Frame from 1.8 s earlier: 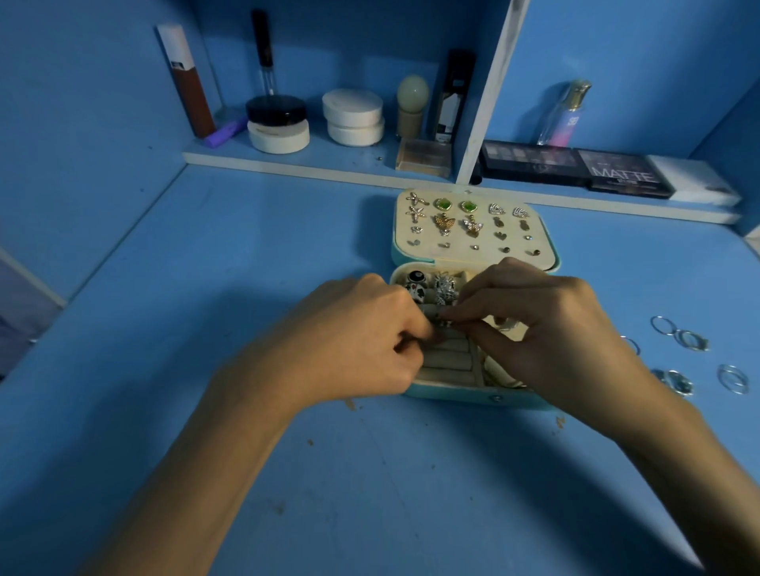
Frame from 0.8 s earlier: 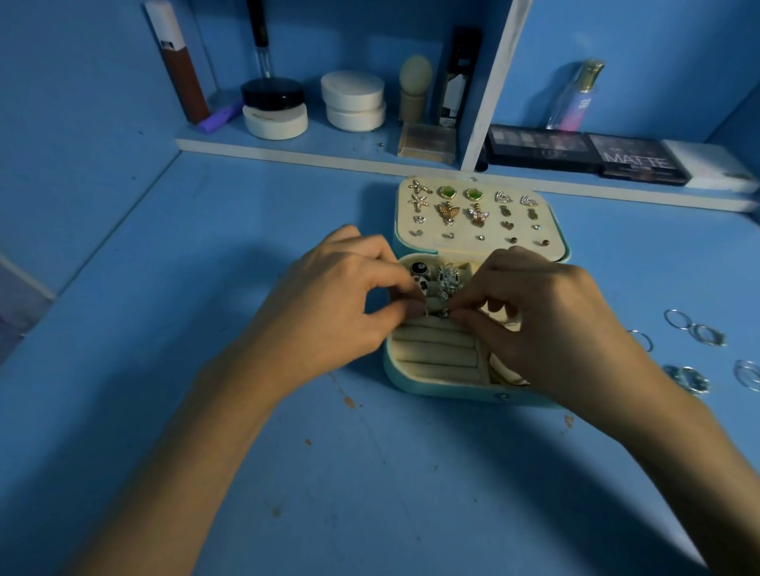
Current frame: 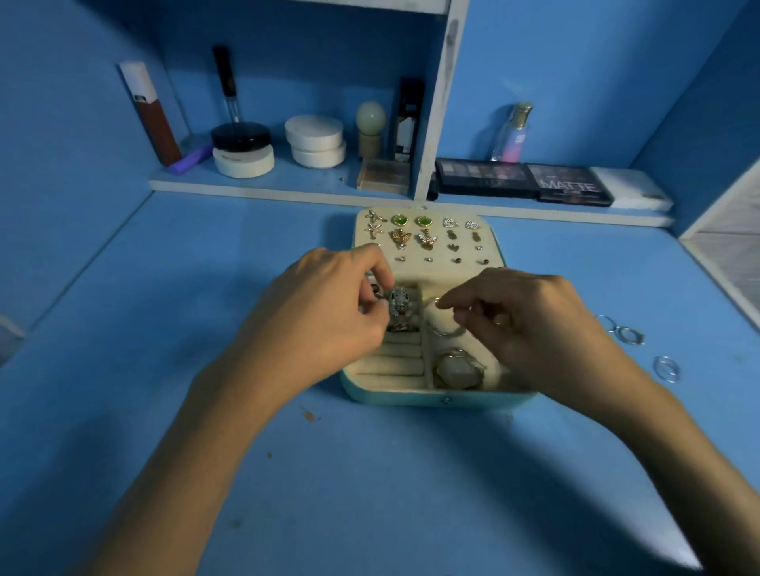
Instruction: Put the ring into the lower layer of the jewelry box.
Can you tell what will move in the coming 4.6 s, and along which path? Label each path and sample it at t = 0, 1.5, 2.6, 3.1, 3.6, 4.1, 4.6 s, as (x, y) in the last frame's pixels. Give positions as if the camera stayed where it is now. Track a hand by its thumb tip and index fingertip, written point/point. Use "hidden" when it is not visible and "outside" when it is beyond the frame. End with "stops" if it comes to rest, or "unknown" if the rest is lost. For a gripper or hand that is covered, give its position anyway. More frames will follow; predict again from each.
chunky silver ring: hidden (554, 303) (376, 275) (380, 274) (384, 278) (374, 322) (363, 336)
slim decorated silver ring: (631, 336) hidden (389, 329) (393, 335) (395, 343) hidden hidden
left hand: (391, 296)/(399, 288) (570, 314)/(577, 294) (375, 274)/(394, 260) (376, 276)/(398, 257) (376, 282)/(390, 260) (343, 344)/(362, 351) (342, 347)/(346, 374)
right hand: (461, 316)/(437, 312) (613, 316)/(585, 292) (401, 341)/(381, 324) (406, 347)/(391, 340) (387, 279)/(377, 268) (377, 326)/(371, 316) (375, 350)/(370, 344)

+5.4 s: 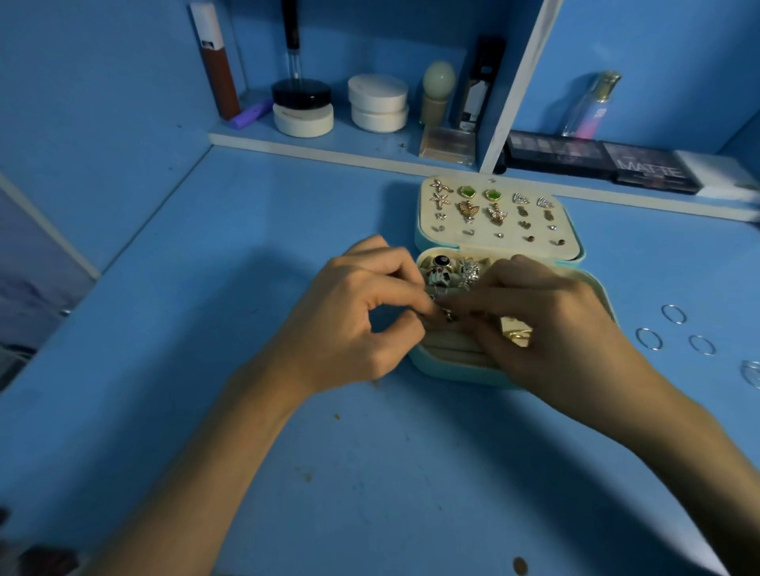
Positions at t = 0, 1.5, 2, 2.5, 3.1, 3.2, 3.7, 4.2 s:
stacked thin silver bands: (752, 374) (752, 374) hidden hidden (694, 314) (702, 305) (710, 289) (718, 280)
thin silver ring: (702, 344) (702, 344) (702, 344) (702, 344) (702, 344) (702, 344) (696, 335) (708, 275)
left hand: (416, 306)/(430, 324) (420, 305)/(435, 321) (611, 313)/(617, 322) (699, 324)/(705, 336) (654, 314)/(657, 304) (653, 307)/(661, 303) (656, 311)/(654, 315) (658, 252)/(665, 253)
right hand: (466, 313)/(441, 306) (485, 314)/(474, 316) (630, 290)/(611, 287) (748, 382)/(735, 347) (689, 318)/(686, 304) (694, 304)/(693, 290) (703, 288)/(702, 275) (711, 276)/(721, 262)

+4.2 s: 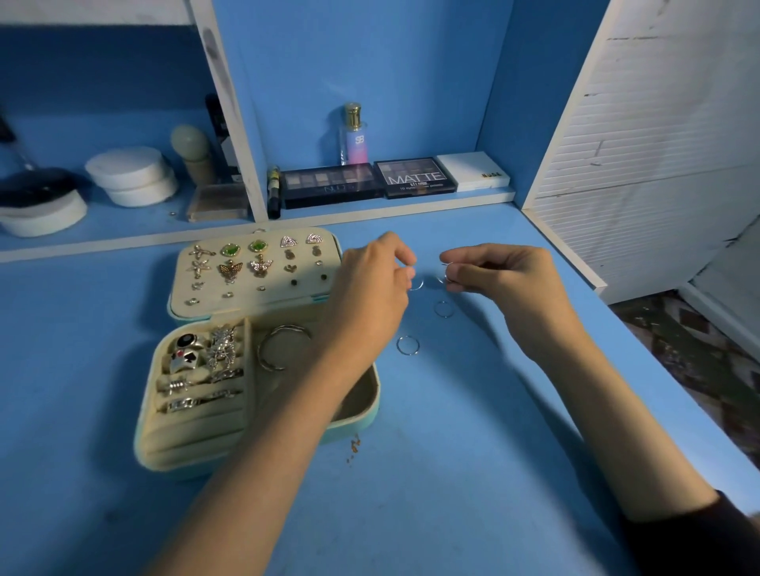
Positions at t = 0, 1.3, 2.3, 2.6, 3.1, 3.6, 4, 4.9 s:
stacked thin silver bands: (448, 276) (158, 406) (184, 423) (192, 420) stops
thin silver ring: (414, 283) (124, 313) (138, 315) (158, 315) (147, 316) (153, 312) (169, 356) (164, 417)
left hand: (403, 263)/(412, 261) (170, 305)/(152, 278) (168, 308)/(152, 280) (175, 321)/(169, 282) (170, 316)/(156, 291) (169, 315)/(157, 292) (176, 321)/(163, 292) (126, 327)/(140, 282)
right hand: (447, 271)/(446, 259) (206, 389)/(191, 382) (226, 407)/(200, 410) (185, 308)/(166, 288) (189, 364)/(168, 360) (198, 398)/(208, 410) (188, 367)/(160, 359) (164, 421)/(156, 422)

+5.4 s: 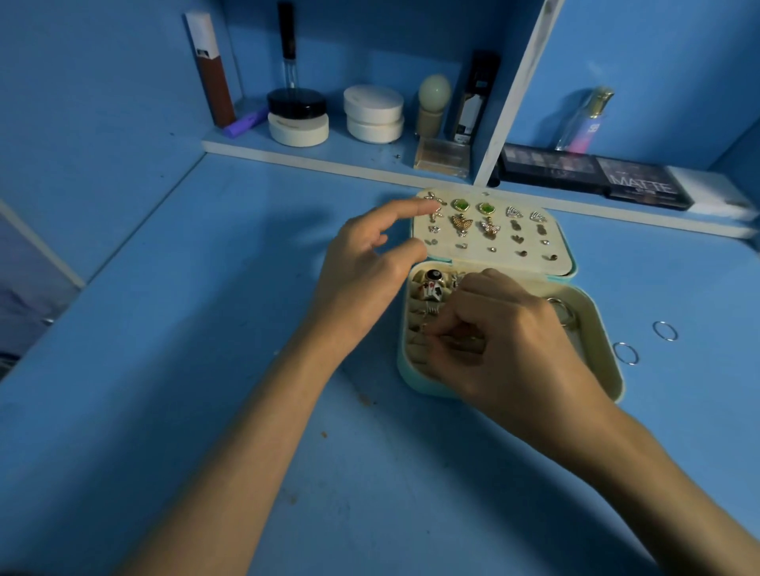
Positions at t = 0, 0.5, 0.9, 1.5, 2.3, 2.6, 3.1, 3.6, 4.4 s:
thin silver ring: (626, 353) (626, 353) (626, 353) (626, 353) (642, 322) (635, 317) (516, 298) (453, 332) (454, 356)
thin silver ring: (665, 330) (665, 330) (665, 330) (665, 330) (660, 326) (668, 324) (566, 312) (472, 349) (462, 359)
left hand: (425, 250)/(451, 205) (423, 240)/(437, 183) (451, 243)/(451, 185) (650, 354)/(665, 319) (643, 322)/(666, 311) (640, 308)/(656, 297) (518, 302)/(543, 280) (452, 339)/(473, 323) (451, 356)/(480, 349)
right hand: (432, 337)/(442, 340) (435, 344)/(424, 341) (636, 276)/(629, 269) (660, 332)/(668, 319) (657, 328)/(667, 320) (659, 330)/(676, 316) (557, 311)/(555, 293) (475, 356)/(456, 340) (472, 356)/(457, 353)

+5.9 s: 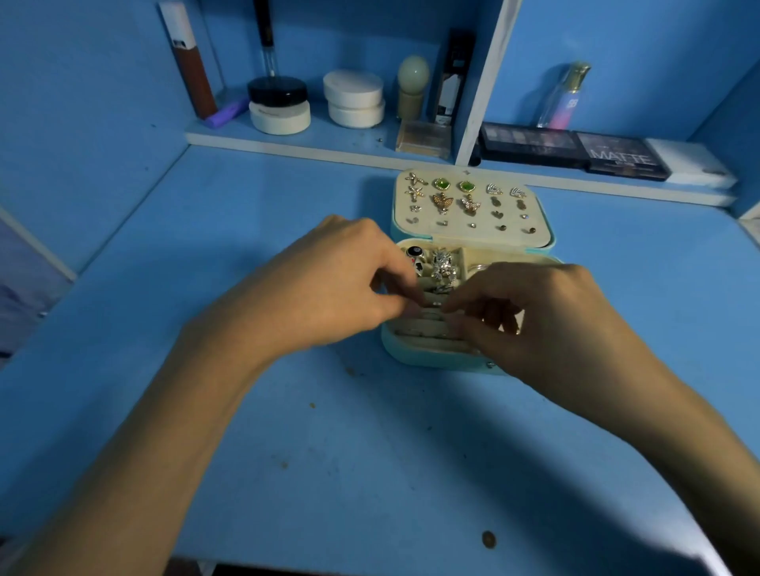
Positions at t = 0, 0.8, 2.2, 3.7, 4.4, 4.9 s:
teal jewelry box: (475, 291) (475, 291) (475, 291) (486, 296) (468, 293) (473, 253)
left hand: (423, 310)/(435, 307) (424, 307)/(419, 308) (429, 327)/(418, 332) (416, 298)/(433, 287) (392, 188)/(400, 184) (398, 127)/(413, 79)
right hand: (457, 321)/(439, 318) (463, 310)/(454, 313) (456, 333)/(452, 335) (611, 324)/(584, 306) (542, 202)/(531, 210) (589, 143)/(583, 104)

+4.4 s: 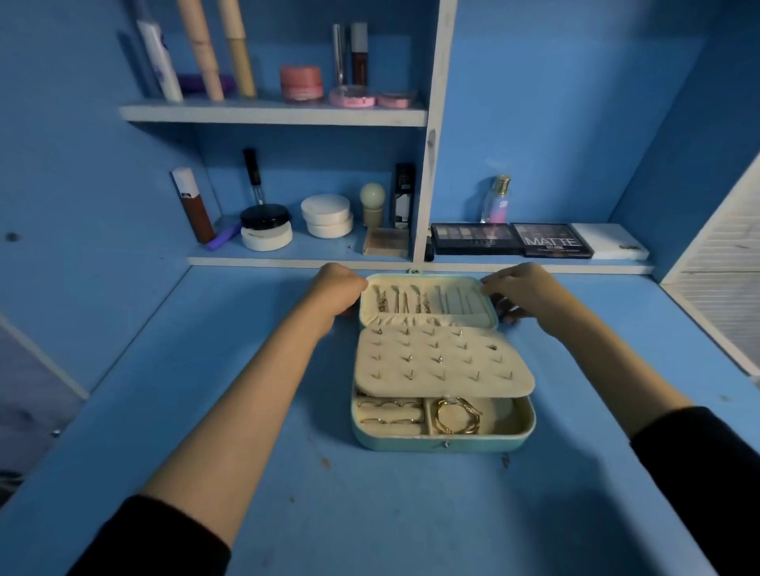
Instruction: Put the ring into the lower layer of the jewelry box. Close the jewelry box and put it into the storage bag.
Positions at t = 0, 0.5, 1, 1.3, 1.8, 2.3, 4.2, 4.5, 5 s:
teal jewelry box: (439, 371) (436, 337) (441, 363) (436, 367) (438, 367) (441, 367) (432, 366) (501, 366) (612, 339)
tan storage bag: hidden hidden hidden hidden hidden hidden (345, 189) (367, 233) (374, 272)
left hand: (360, 289)/(366, 286) (357, 246)/(366, 209) (342, 361)/(404, 324) (374, 341)/(409, 336) (428, 336)/(427, 292) (429, 335)/(427, 291) (317, 1)/outside (353, 62)/(389, 85) (380, 142)/(409, 158)
right hand: (486, 289)/(480, 295) (507, 246)/(496, 218) (529, 374)/(476, 331) (510, 381)/(457, 349) (432, 411)/(437, 350) (431, 412)/(435, 349) (404, 408)/(368, 301) (458, 393)/(437, 291) (624, 152)/(618, 173)

